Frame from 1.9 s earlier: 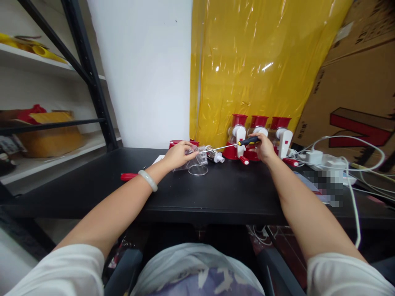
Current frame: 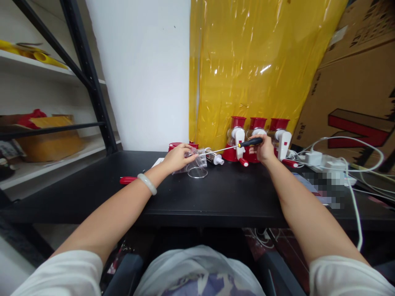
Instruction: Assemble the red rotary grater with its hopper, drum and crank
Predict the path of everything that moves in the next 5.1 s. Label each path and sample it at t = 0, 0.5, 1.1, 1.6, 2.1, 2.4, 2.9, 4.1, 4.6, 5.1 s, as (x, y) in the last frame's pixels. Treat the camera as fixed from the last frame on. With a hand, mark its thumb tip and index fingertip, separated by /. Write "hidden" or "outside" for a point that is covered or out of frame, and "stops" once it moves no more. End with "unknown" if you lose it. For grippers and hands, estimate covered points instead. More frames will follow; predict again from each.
clear plastic grater hopper: (196, 163) (195, 163) (195, 162) (195, 163) (196, 162) (195, 163) (195, 163) (195, 163) (194, 159) (194, 152)
left hand: (197, 156)/(192, 157) (197, 156)/(192, 158) (197, 156)/(193, 157) (197, 156)/(192, 158) (197, 156)/(192, 158) (197, 156)/(192, 158) (197, 155)/(192, 157) (197, 156)/(193, 157) (196, 154)/(188, 155) (198, 151)/(191, 148)
right hand: (261, 133)/(251, 138) (258, 134)/(251, 138) (258, 136)/(250, 139) (259, 134)/(251, 139) (259, 133)/(250, 139) (256, 134)/(251, 139) (255, 135)/(250, 138) (257, 133)/(255, 141) (264, 136)/(262, 139) (252, 138)/(249, 142)

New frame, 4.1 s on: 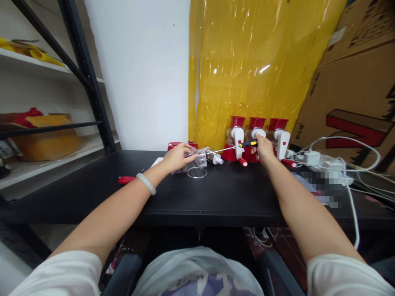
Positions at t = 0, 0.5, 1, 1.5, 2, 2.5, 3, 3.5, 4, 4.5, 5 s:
black and yellow screwdriver: (238, 146) (245, 147) (234, 152) (223, 156) (214, 167) (213, 171) stops
clear plastic grater hopper: (195, 163) (194, 159) (194, 152) (186, 145) (180, 140) (183, 141) (187, 136) (193, 130) (190, 131) (184, 133) (181, 134)
red grater base with white knob: (177, 148) (177, 148) (177, 148) (177, 148) (177, 148) (177, 148) (177, 148) (177, 148) (172, 155) (175, 158) (173, 159)
left hand: (197, 156)/(192, 157) (196, 154)/(188, 154) (198, 150)/(191, 148) unknown
right hand: (257, 133)/(254, 141) (264, 136)/(262, 139) (251, 138)/(249, 142) (236, 141)/(237, 144) (230, 171)/(227, 163) (223, 169)/(219, 162) (181, 149)/(165, 140) (188, 126)/(194, 108) (184, 120)/(194, 106) (177, 120)/(185, 109) (177, 124)/(179, 115)

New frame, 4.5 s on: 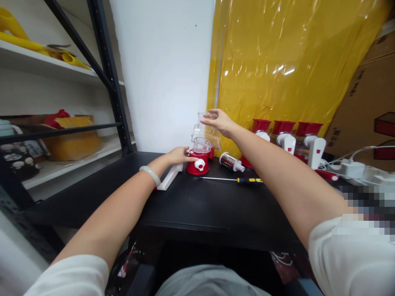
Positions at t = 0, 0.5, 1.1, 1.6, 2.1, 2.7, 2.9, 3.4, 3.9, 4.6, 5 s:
left hand: (198, 161)/(195, 154) (197, 162)/(187, 161) (198, 160)/(193, 153) (198, 159)/(192, 152) (198, 160)/(192, 156) (198, 160)/(191, 155) (198, 161)/(191, 154) (198, 161)/(192, 155) (198, 161)/(193, 157) stops
right hand: (200, 122)/(206, 110) (199, 126)/(200, 117) (201, 127)/(199, 118) (194, 125)/(197, 118) (198, 126)/(195, 116) (192, 129)/(190, 118) (192, 128)/(190, 119) (193, 129)/(190, 119) (191, 130)/(190, 119) (191, 122)/(198, 123) (190, 122)/(199, 121)

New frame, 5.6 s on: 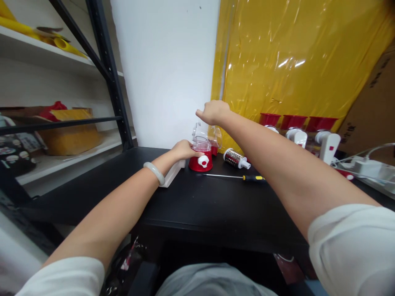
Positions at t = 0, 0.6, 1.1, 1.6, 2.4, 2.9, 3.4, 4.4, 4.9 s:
perforated metal grater drum: (236, 158) (236, 158) (236, 158) (241, 162) (229, 138) (223, 136) (214, 136) stops
left hand: (204, 156)/(197, 154) (204, 156)/(197, 155) (199, 140)/(189, 129) (203, 139)/(196, 137) (202, 139)/(196, 137) (202, 137)/(197, 136) (195, 128)/(190, 132) (198, 133)/(193, 125) (198, 135)/(193, 126)
right hand: (194, 112)/(203, 112) (192, 108)/(204, 114) (231, 146)/(227, 144) (232, 153)/(232, 154) (241, 130)/(240, 137) (233, 131)/(233, 140) (223, 130)/(223, 138) (222, 132)/(223, 138) (223, 133)/(224, 139)

